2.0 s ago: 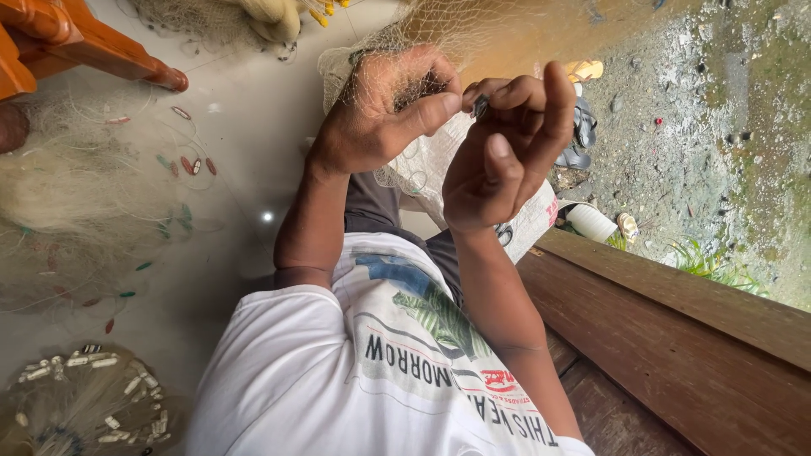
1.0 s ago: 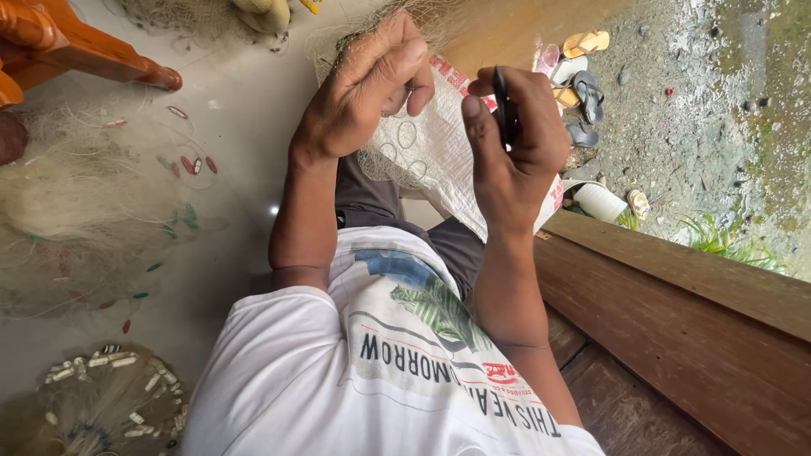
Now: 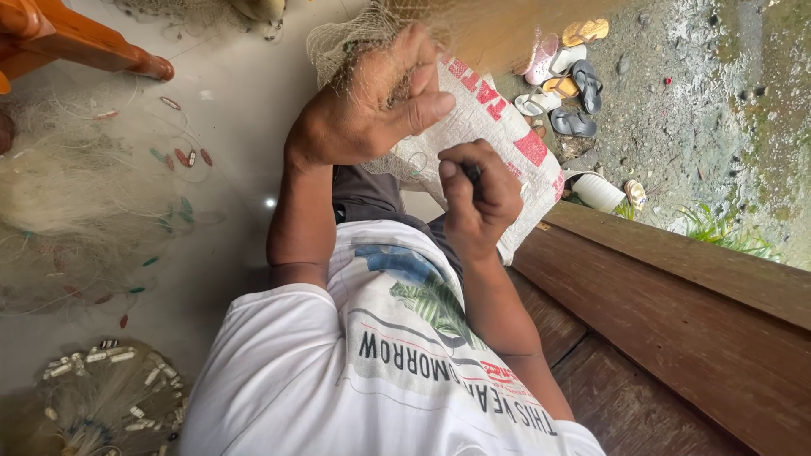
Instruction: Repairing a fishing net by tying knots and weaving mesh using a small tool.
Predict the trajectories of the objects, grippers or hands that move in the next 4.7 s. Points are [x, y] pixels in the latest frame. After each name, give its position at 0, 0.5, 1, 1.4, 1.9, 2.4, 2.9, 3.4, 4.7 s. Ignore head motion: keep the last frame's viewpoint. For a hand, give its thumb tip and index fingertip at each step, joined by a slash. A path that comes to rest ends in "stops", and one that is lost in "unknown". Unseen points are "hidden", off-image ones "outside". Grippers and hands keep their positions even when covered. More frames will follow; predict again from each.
fine mesh fishing net with rings: [367, 70] [367, 84] [342, 78] [351, 74] [380, 86] [386, 85] [388, 64] [392, 68] [406, 75]
black netting needle: [470, 171] [451, 209] [512, 128] [523, 98] [509, 83] [510, 87] [485, 91] [479, 99] hidden
left hand: [448, 97]/[413, 89] [446, 125]/[416, 114] [408, 55]/[405, 66] [417, 77]/[406, 48] [401, 35]/[395, 34] [412, 42]/[468, 27] [459, 82]/[479, 67] [461, 83]/[464, 90] [460, 99]/[429, 86]
right hand: [450, 163]/[443, 162] [438, 193]/[426, 194] [491, 120]/[483, 122] [529, 105]/[512, 64] [511, 85]/[509, 75] [506, 92]/[507, 85] [488, 95]/[483, 87] [483, 112]/[495, 87] [541, 42]/[597, 27]

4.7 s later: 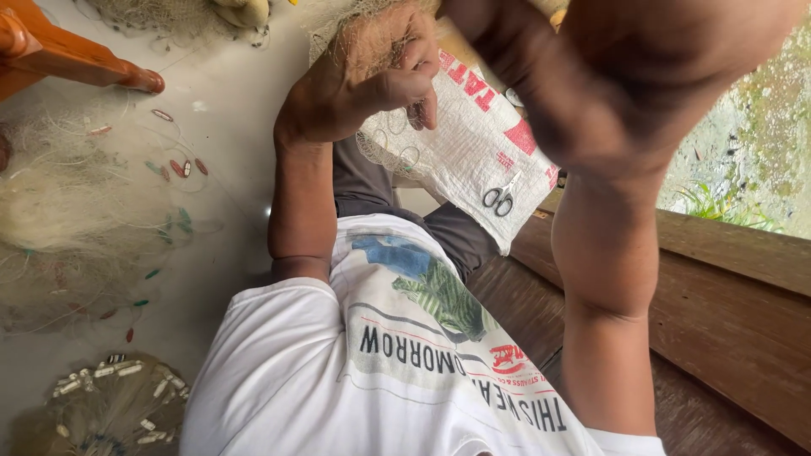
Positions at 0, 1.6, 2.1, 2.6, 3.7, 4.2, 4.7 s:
fine mesh fishing net with rings: [374, 61] [363, 39] [360, 46] [360, 56] [365, 64] [370, 62] [342, 53]
black netting needle: hidden hidden [512, 42] [492, 57] [481, 68] [448, 98] [583, 70]
left hand: [428, 81]/[398, 70] [419, 30]/[379, 31] [423, 35]/[387, 37] [426, 40]/[391, 47] [437, 47]/[396, 65] [440, 50]/[401, 59] [423, 54]/[405, 61]
right hand: [495, 14]/outside [484, 2]/[467, 10] [502, 52]/[479, 39] [483, 70]/[469, 52] [484, 65]/[494, 57] [443, 113]/[431, 67] [606, 84]/[609, 70]

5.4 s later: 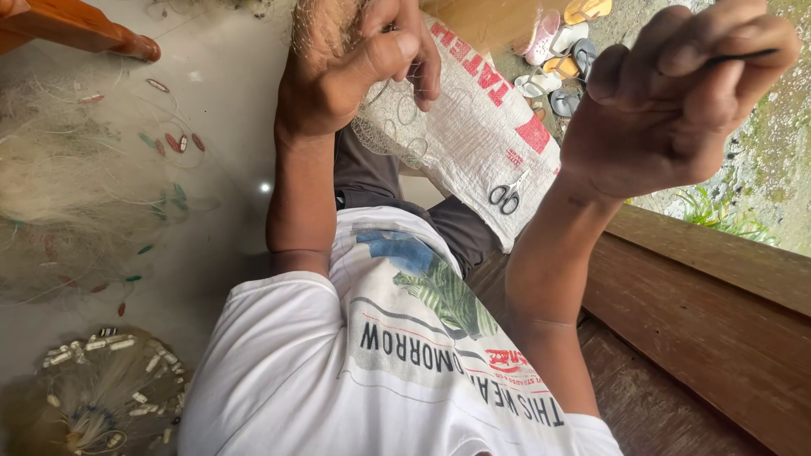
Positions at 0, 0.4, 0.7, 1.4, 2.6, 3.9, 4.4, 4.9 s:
fine mesh fishing net with rings: [348, 53] [343, 49] [343, 49] [337, 46] [364, 51] [351, 60] [405, 68] [424, 62]
black netting needle: [729, 58] [532, 53] [552, 49] [575, 35] [578, 71] [559, 103] hidden hidden
left hand: [414, 40]/[370, 52] [400, 44]/[371, 28] [399, 43]/[375, 26] [384, 61]/[364, 44] [434, 71]/[441, 48] [423, 79]/[419, 81] [471, 99]/[464, 119] [475, 96]/[474, 106]
right hand: [724, 63]/[718, 67] [491, 34]/[510, 47] [523, 24]/[527, 29] [544, 16]/[537, 28] [536, 40]/[544, 52] [513, 78]/[518, 99] [471, 150]/[470, 149] [453, 139]/[471, 125]

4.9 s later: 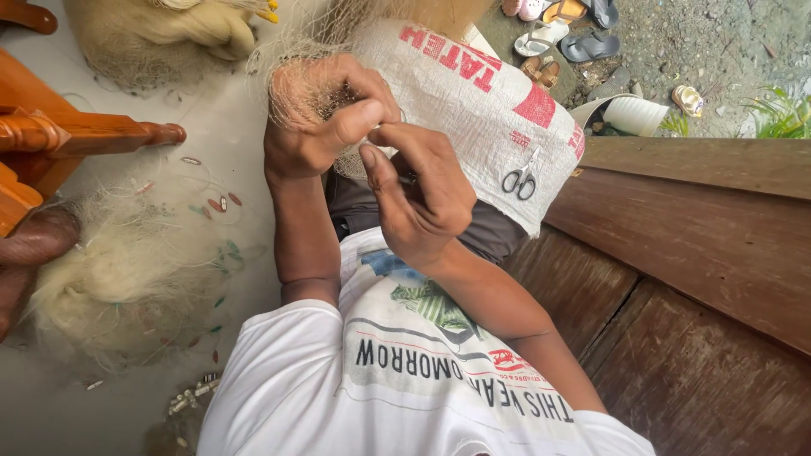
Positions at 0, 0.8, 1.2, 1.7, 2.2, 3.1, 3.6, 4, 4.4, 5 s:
fine mesh fishing net with rings: [317, 89] [245, 92] [240, 92] [249, 93] [253, 91] [262, 94] [263, 94] [264, 91] [266, 96] [261, 101]
black netting needle: hidden [365, 70] [353, 80] [360, 84] [365, 156] [292, 169] [322, 136] [347, 109] [373, 80] [343, 76]
left hand: [378, 103]/[386, 110] [291, 77]/[321, 88] [292, 79]/[320, 89] [305, 77]/[328, 92] [305, 78]/[332, 92] [325, 89]/[322, 93] [349, 88]/[333, 57] [333, 75]/[345, 73] [333, 78]/[347, 81] [314, 86]/[323, 78]
right hand: [372, 150]/[382, 131] [374, 71]/[352, 45] [359, 88]/[346, 55] [369, 100]/[383, 60] [375, 208]/[372, 194] [310, 205]/[298, 181] [321, 214]/[303, 194] [360, 210]/[347, 200] [386, 74]/[376, 68] [360, 92]/[342, 54]

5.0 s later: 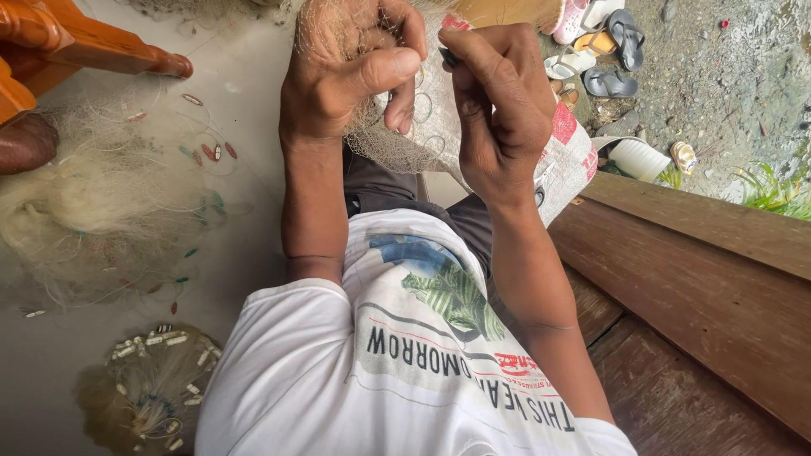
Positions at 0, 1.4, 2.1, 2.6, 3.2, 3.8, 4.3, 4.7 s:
fine mesh fishing net with rings: [352, 61] [356, 68] [355, 76] [350, 82] [351, 78] [351, 83] [347, 88] [343, 96]
black netting needle: [450, 57] [469, 78] [488, 168] [486, 111] [483, 41] [496, 50] [499, 65] [495, 71]
left hand: [417, 59]/[419, 53] [432, 71]/[428, 71] [406, 84]/[409, 80] [386, 68]/[392, 77] [381, 54]/[394, 86] [376, 53]/[401, 89] [377, 45]/[383, 78] [351, 39]/[382, 81]
right hand: [466, 78]/[452, 34] [469, 81]/[481, 77] [510, 220]/[523, 204] [554, 90]/[548, 79] [440, 49]/[444, 71] [452, 62]/[451, 54] [449, 68]/[457, 73] [454, 73]/[459, 79]

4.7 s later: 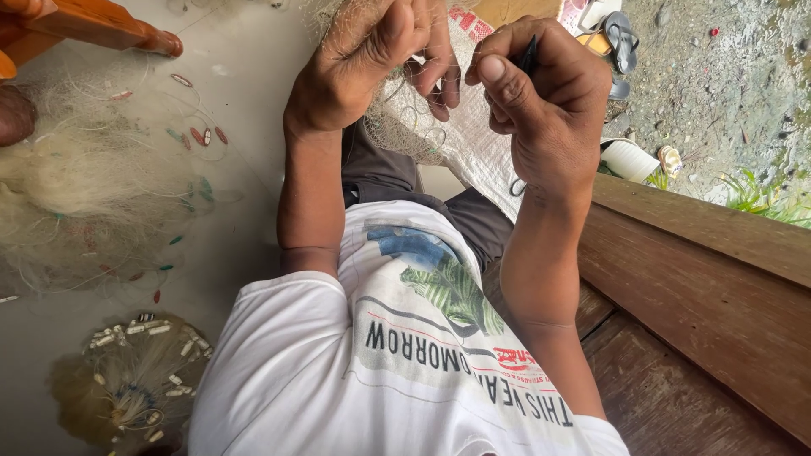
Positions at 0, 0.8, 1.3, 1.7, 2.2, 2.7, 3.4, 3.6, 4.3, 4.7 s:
fine mesh fishing net with rings: [378, 73] [381, 56] [376, 58] [373, 56] [373, 51] [374, 49] [381, 54] [393, 50] [434, 84] [456, 42]
black netting needle: [527, 57] [499, 40] [498, 35] [495, 36] [493, 48] [495, 54] [510, 55] [521, 73] [565, 103] [583, 91]
left hand: [400, 9]/[415, 61] [433, 67]/[418, 62] [422, 61]/[411, 72] [423, 58]/[417, 72] [419, 44]/[417, 64] [421, 52]/[427, 67] [439, 39]/[428, 54] [448, 53]/[432, 56] [464, 37]/[500, 15] [523, 39]/[512, 46]
right hand: [487, 57]/[487, 65] [458, 55]/[457, 65] [467, 57]/[469, 69] [467, 59]/[468, 70] [446, 75]/[461, 76] [460, 91]/[467, 82] [466, 77]/[469, 50] [480, 86]/[483, 51] [521, 82]/[523, 72] [540, 73]/[546, 57]

